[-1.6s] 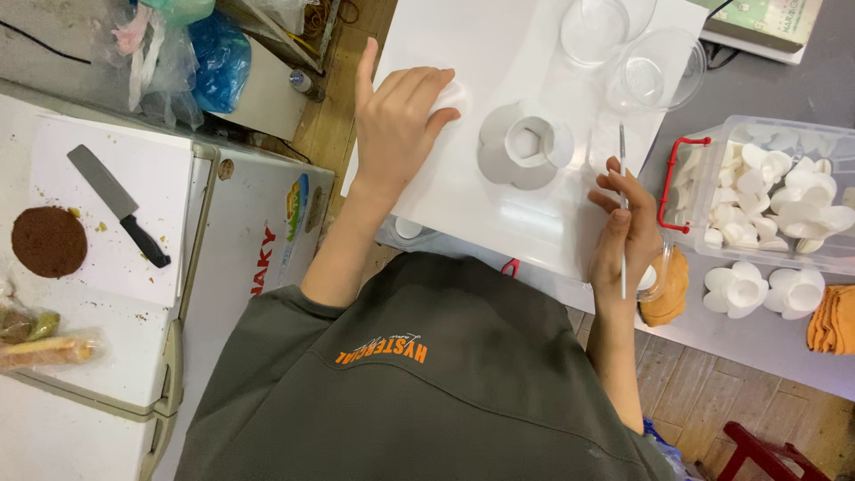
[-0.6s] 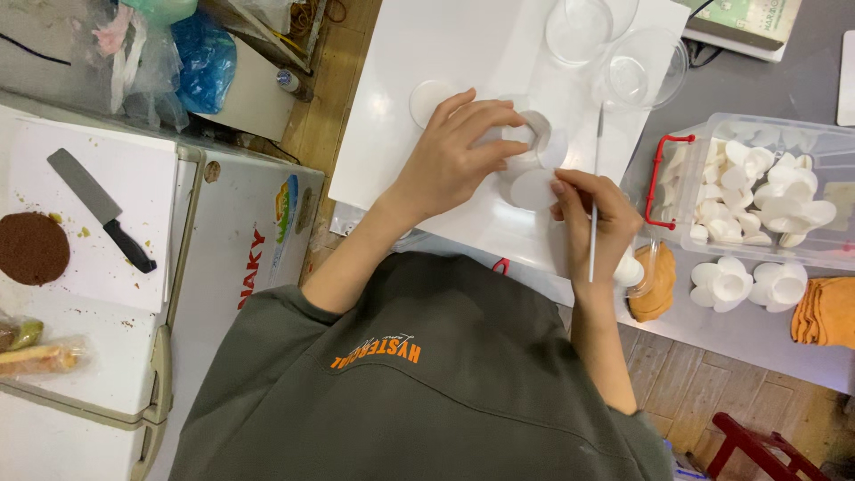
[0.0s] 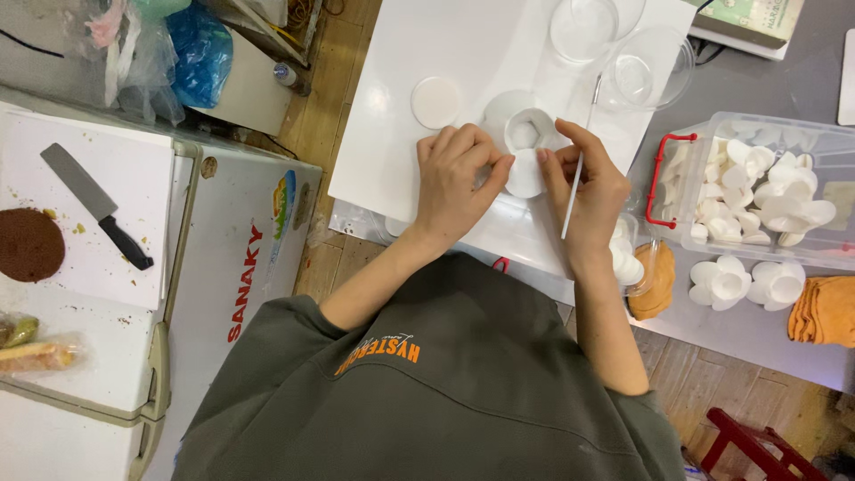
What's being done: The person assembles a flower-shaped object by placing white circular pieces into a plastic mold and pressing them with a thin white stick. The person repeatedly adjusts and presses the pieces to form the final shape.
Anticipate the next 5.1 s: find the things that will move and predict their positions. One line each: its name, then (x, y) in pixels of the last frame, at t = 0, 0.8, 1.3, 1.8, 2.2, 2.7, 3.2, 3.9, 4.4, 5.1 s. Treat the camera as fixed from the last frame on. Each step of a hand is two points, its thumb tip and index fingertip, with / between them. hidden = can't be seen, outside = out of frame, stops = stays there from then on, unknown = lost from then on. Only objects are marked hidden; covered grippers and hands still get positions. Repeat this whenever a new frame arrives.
thin white brush: (580, 160) (580, 159) (572, 145) (596, 154) (726, 93) (691, 113) (598, 244) (609, 247) (593, 191) (595, 190)
white flower on round mold: (526, 134) (533, 134) (533, 134) (538, 154) (537, 156) (528, 145) (532, 145) (545, 163) (536, 153) (527, 128)
glossy white board: (510, 104) (510, 104) (510, 104) (510, 104) (526, 113) (510, 93) (510, 101) stops
left hand: (512, 161)/(496, 170) (529, 162)/(521, 158) (533, 167)/(517, 162) (531, 165)/(520, 162) (530, 177)/(517, 171) (535, 176)/(521, 172) (536, 180)/(523, 162) (544, 202)/(538, 185) (454, 138)/(428, 74) (458, 135)/(430, 72)
right hand: (543, 151)/(561, 125) (540, 157)/(557, 122) (539, 161)/(543, 141) (554, 164)/(568, 145) (695, 73)/(701, 85) (665, 108)/(661, 101) (583, 219)/(591, 223) (585, 250)/(599, 218) (532, 201)/(574, 180) (534, 188)/(577, 175)

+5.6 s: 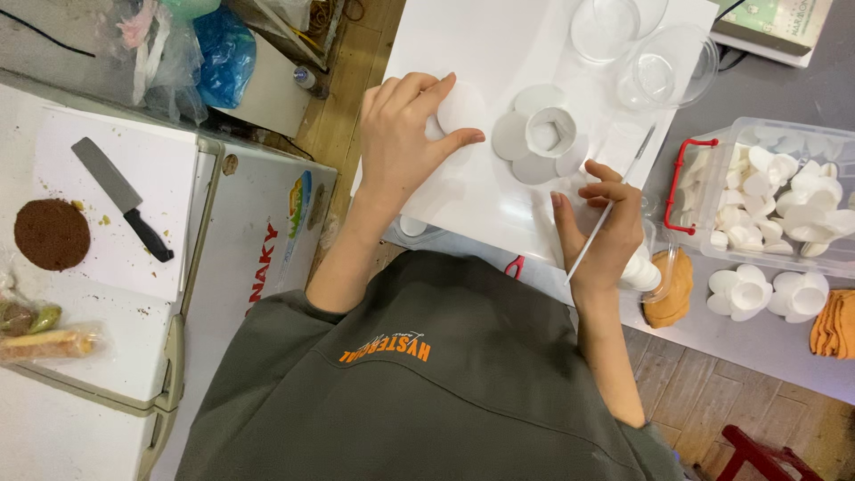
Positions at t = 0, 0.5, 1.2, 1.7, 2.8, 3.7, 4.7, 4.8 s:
thin white brush: (611, 203) (610, 203) (610, 203) (608, 203) (595, 211) (618, 212) stops
white circular petal piece: (460, 108) (461, 107) (467, 101) (468, 100) (515, 161) (589, 175) stops
left hand: (483, 144)/(451, 82) (467, 124)/(458, 91) (463, 119)/(462, 99) (464, 121)/(468, 84) (501, 147)/(495, 138) (496, 218)/(490, 151) (478, 226)/(485, 198) (470, 252)/(483, 211)
right hand: (554, 193)/(592, 188) (556, 193)/(590, 191) (558, 194)/(590, 192) (558, 194)/(588, 193) (546, 192)/(573, 195) (584, 192)/(606, 201) stops

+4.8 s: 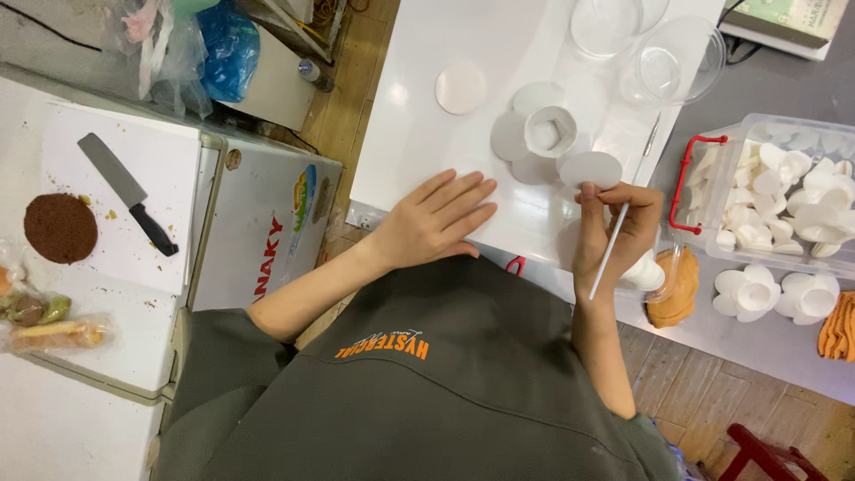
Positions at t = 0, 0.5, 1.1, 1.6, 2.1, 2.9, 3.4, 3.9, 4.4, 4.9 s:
thin white brush: (624, 207) (626, 203) (610, 189) (597, 173) (596, 172) (589, 166) (592, 156) (606, 159) (601, 160) (605, 168)
white flower on round mold: (544, 132) (544, 132) (544, 132) (550, 132) (551, 133) (555, 129) stops
white circular petal piece: (590, 171) (594, 168) (548, 177) (542, 171) (541, 172) (541, 164) stops
left hand: (471, 247)/(485, 206) (477, 160)/(466, 79) (532, 164)/(515, 171) (527, 157)/(511, 163) (525, 159)/(511, 163) (548, 156)/(534, 149) (549, 152)/(534, 142) (559, 157)/(537, 145) (556, 163)/(534, 149) (544, 156)/(534, 146)
right hand: (588, 186)/(611, 195) (593, 186)/(614, 190) (574, 168)/(602, 180) (564, 152)/(590, 163) (561, 152)/(588, 164) (563, 162)/(570, 166) (571, 161)/(576, 162) (567, 153)/(588, 155) (565, 154)/(580, 166) (566, 159)/(586, 167)

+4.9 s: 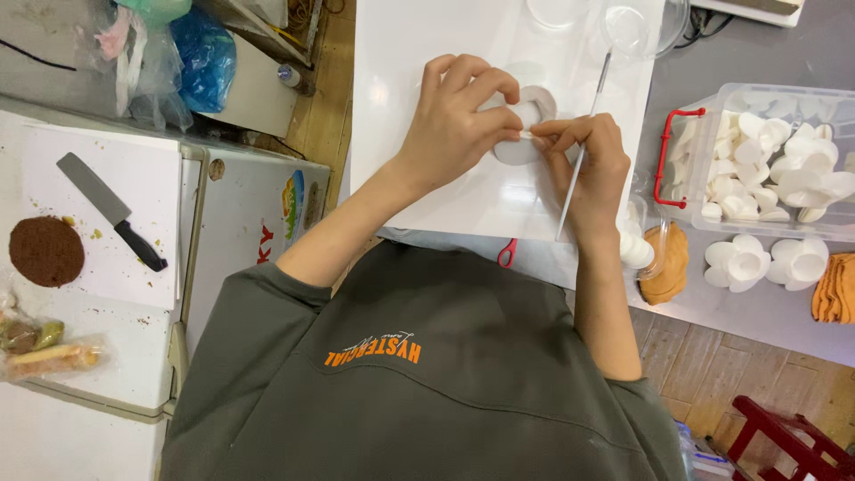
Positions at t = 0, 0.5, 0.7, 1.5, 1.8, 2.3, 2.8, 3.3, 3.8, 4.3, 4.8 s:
thin white brush: (583, 147) (604, 156) (622, 163) (671, 69) (614, 221) (600, 222) (609, 218) (578, 224) outside (608, 215) (584, 221)
white flower on round mold: (530, 112) (503, 147) (509, 143) (509, 141) (513, 139) (518, 139) (520, 137) (512, 130) (514, 122) (520, 123) (522, 122)
left hand: (520, 139)/(508, 129) (521, 176)/(529, 98) (530, 166)/(528, 91) (510, 174)/(503, 95) (519, 170)/(503, 98) (522, 175)/(511, 116) (525, 175)/(511, 118) (480, 151)/(500, 101) (519, 162)/(502, 127) (516, 160)/(497, 140) (520, 160)/(500, 140)
right hand: (542, 140)/(563, 147) (557, 147)/(578, 141) (621, 150)/(608, 121) (635, 71)/(629, 64) (592, 203)/(603, 208) (586, 203)/(595, 205) (592, 201)/(600, 202) (561, 200)/(559, 186) outside (581, 194)/(584, 185) (565, 193)/(566, 186)

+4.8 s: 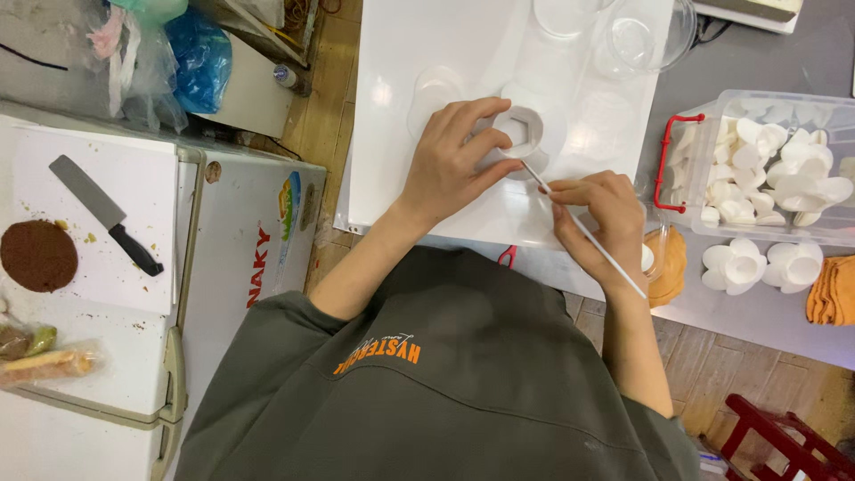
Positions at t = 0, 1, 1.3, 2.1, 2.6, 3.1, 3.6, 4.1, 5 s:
thin white brush: (583, 228) (552, 205) (578, 198) (553, 136) (553, 129) (532, 158) (554, 151) outside (589, 209)
white flower on round mold: (521, 131) (489, 131) (489, 131) (489, 131) (487, 135) (491, 131) (507, 148) (508, 141) (501, 129)
white circular petal piece: hidden (418, 107) (461, 147) (492, 138) (490, 137) (483, 154) (488, 166) hidden hidden
left hand: (519, 167)/(499, 147) (444, 126)/(411, 57) (488, 170)/(464, 83) (462, 136)/(448, 116) (492, 148)/(474, 95) (492, 159)/(475, 149) (491, 149)/(481, 146) (492, 155)/(490, 146) (517, 162)/(502, 130)
right hand: (563, 200)/(564, 193) (516, 187)/(542, 173) (555, 167)/(560, 174) (503, 123)/(541, 130) (501, 125)/(536, 127) (502, 162)/(520, 170) (499, 171)/(528, 156) outside (562, 180)/(576, 184)

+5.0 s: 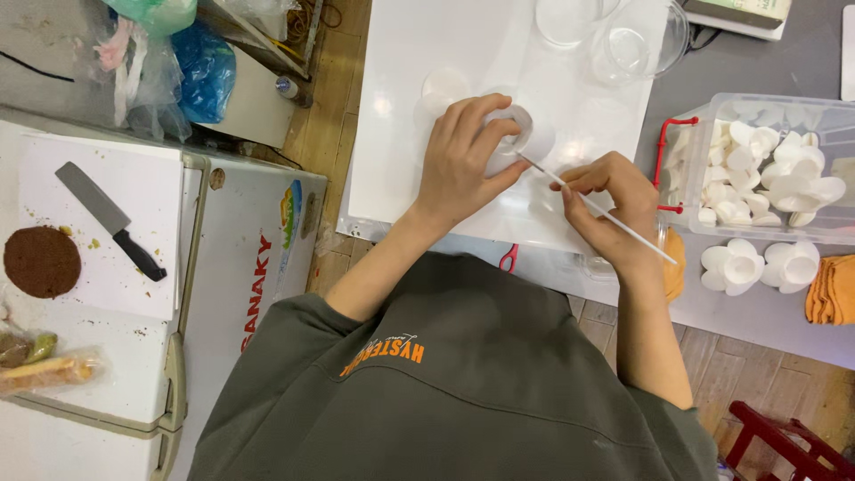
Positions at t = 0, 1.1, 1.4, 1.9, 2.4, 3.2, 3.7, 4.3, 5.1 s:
thin white brush: (596, 208) (628, 180) (629, 203) (572, 154) (542, 183) (593, 176) (575, 162) (572, 162) (559, 187)
white flower on round mold: (509, 130) (523, 138) (520, 138) (514, 135) (492, 169) (510, 155) (510, 155) (510, 155) (523, 162)
white circular petal piece: hidden hidden hidden (415, 140) (425, 137) (476, 149) (512, 156) (509, 160) (508, 191)
left hand: (524, 162)/(510, 131) (527, 167)/(498, 155) (520, 165)/(498, 140) (440, 161)/(411, 131) (437, 159)/(409, 111) (471, 147)/(460, 120) (507, 156)/(491, 132) (505, 163)/(491, 139) (507, 188)/(495, 182)
right hand: (568, 180)/(583, 184) (597, 161)/(608, 167) (592, 186)/(605, 184) (515, 177)/(541, 123) (492, 208)/(506, 160) (527, 182)/(551, 153) (523, 165)/(560, 167) (520, 163)/(556, 165) (518, 186)/(530, 197)

